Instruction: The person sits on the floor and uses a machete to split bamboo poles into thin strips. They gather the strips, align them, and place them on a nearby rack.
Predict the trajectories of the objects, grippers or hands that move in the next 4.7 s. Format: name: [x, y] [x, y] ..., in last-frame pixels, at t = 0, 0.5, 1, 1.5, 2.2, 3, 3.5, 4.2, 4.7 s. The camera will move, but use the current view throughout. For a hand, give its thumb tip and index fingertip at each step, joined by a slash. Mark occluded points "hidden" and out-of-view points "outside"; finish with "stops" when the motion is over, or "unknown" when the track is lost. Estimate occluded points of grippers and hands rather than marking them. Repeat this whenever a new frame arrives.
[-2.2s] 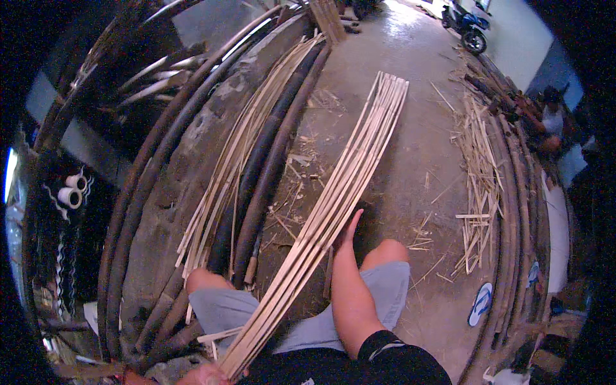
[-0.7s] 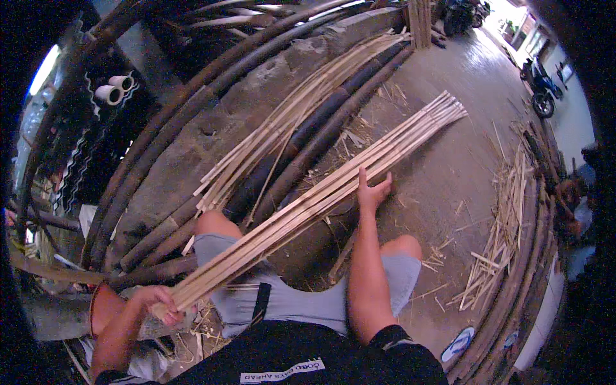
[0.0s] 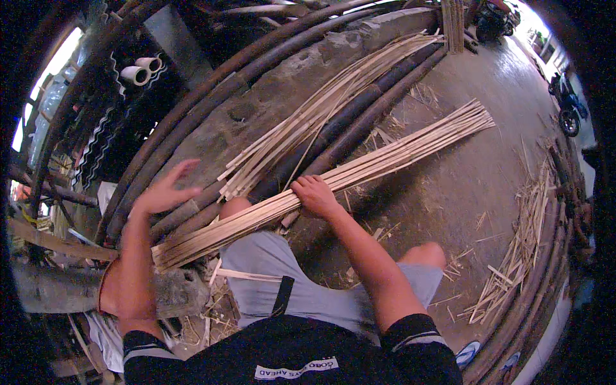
bundle of split bamboo strips: [332, 180] [349, 170] [345, 172] [336, 179] stops
thin bamboo tie strip: hidden [380, 234] [374, 236] [289, 179] [305, 210] [296, 203] [294, 201] [296, 208] [303, 202]
left hand: [204, 201]/[202, 168] [273, 206]/[280, 182] [277, 211]/[281, 186] [285, 215]/[276, 183] [291, 217]/[295, 184] [285, 214]/[297, 183] [291, 207]/[293, 187] [295, 208]/[298, 194] [296, 205]/[303, 195]
right hand: [301, 195]/[296, 187] [354, 196]/[364, 192] [358, 242]/[366, 246] [302, 209]/[300, 202] [302, 200]/[293, 208] [297, 200]/[294, 213] [295, 199]/[290, 209] [296, 219]/[298, 220] [316, 206]/[323, 209]

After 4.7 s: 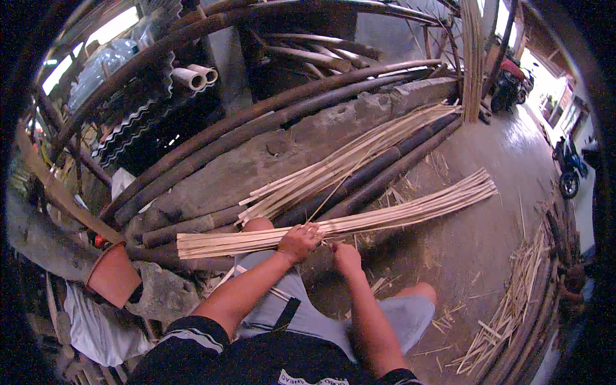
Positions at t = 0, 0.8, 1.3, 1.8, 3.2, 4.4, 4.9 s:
bundle of split bamboo strips: [351, 224] [355, 222] [356, 220] [350, 221] [353, 219] [391, 244] [464, 228]
thin bamboo tie strip: [323, 239] [318, 238] [321, 227] [313, 228] [316, 230] hidden hidden
left hand: [315, 241]/[322, 233] [321, 231]/[322, 225] [318, 227]/[316, 225] [313, 225]/[311, 221] [318, 226]/[310, 232] [204, 298]/[202, 302] [211, 315]/[214, 311]
right hand: [330, 246]/[335, 251] [311, 253]/[313, 254] [316, 233]/[321, 232] [311, 229]/[310, 237] [311, 235]/[320, 238] [410, 241]/[393, 233] [468, 234]/[460, 220]

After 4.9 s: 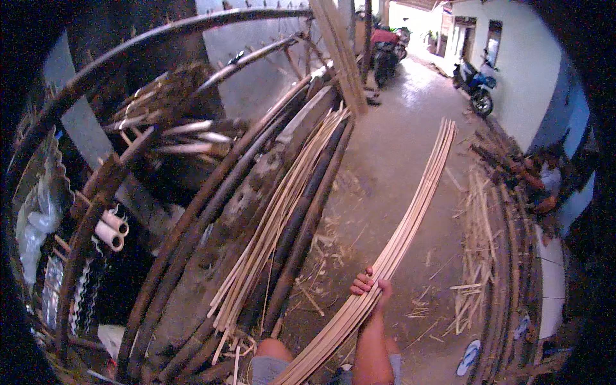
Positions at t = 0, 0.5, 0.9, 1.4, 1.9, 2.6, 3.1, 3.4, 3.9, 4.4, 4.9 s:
bundle of split bamboo strips: [377, 277] [489, 110] hidden hidden hidden [484, 64] [455, 89] [449, 77] [530, 141] [470, 205] [422, 180]
left hand: outside [293, 106]/[286, 86] unknown
right hand: [382, 280]/[372, 271] [417, 212]/[424, 202] [509, 221]/[520, 204] [528, 208]/[551, 178] [543, 152]/[552, 151] [466, 102]/[481, 110] [424, 116]/[438, 118] [441, 165]/[462, 143] unknown

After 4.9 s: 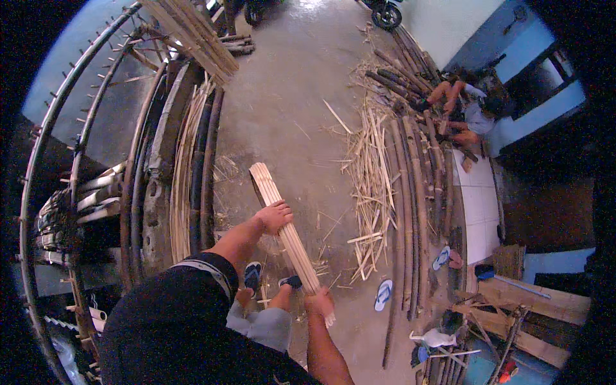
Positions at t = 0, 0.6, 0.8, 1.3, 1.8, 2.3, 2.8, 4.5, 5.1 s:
bundle of split bamboo strips: [269, 193] [250, 186] [203, 182] [95, 169] [253, 297] [264, 298] [194, 279] [91, 246] [80, 248]
thin bamboo tie strip: hidden hidden hidden hidden hidden hidden hidden [168, 253] [103, 246]
left hand: [278, 232]/[289, 220] [309, 211]/[313, 189] [297, 176]/[302, 149] unknown
right hand: [308, 297]/[321, 295] [381, 311]/[418, 280] unknown

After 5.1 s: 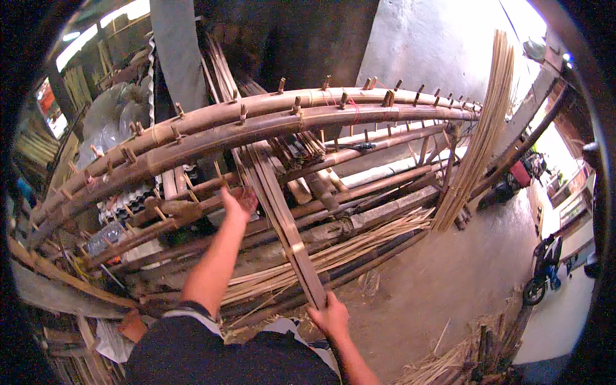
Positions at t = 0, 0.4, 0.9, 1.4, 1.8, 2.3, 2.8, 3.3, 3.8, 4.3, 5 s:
bundle of split bamboo strips: [281, 217] [258, 191] [259, 193] [253, 162] [251, 161] [246, 163] [254, 150] [254, 150] [254, 150] [254, 150] hidden
thin bamboo tie strip: [296, 248] [272, 218] [269, 214] [252, 156] hidden hidden hidden hidden hidden hidden hidden
left hand: [222, 183]/[241, 187] [273, 203]/[274, 205] [271, 200]/[269, 201] [241, 161]/[249, 165] [230, 283]/[233, 286] [231, 317]/[232, 318] [236, 310]/[235, 311] [231, 312]/[229, 315] [350, 294]/[342, 296] [414, 291]/[408, 291] [433, 273]/[428, 277]
right hand: [308, 311]/[327, 297] [284, 284]/[313, 257] [296, 330]/[313, 303] [272, 274]/[292, 247] [253, 193]/[270, 176] [240, 175]/[259, 157] [283, 207]/[293, 192] outside [380, 384]/outside [455, 324]/[452, 326] [474, 264]/[473, 265]

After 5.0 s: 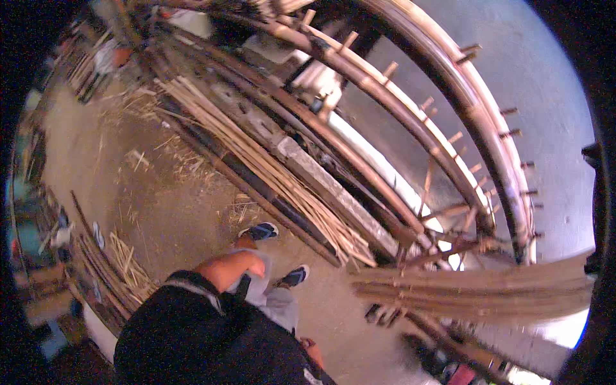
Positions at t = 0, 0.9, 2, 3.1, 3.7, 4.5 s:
thick black bamboo pole: [252, 180] [252, 180] [252, 180] [230, 184] [228, 192] [249, 186]
left hand: [263, 278]/[259, 275] [265, 312]/[259, 305] [260, 308]/[254, 299] [272, 308]/[260, 292] [271, 305]/[259, 292] [266, 306]/[256, 300]
right hand: [299, 341]/[300, 341] [302, 301]/[303, 297] [294, 226]/[300, 212] [275, 234]/[276, 239] [273, 258]/[275, 251] [293, 234]/[301, 223]

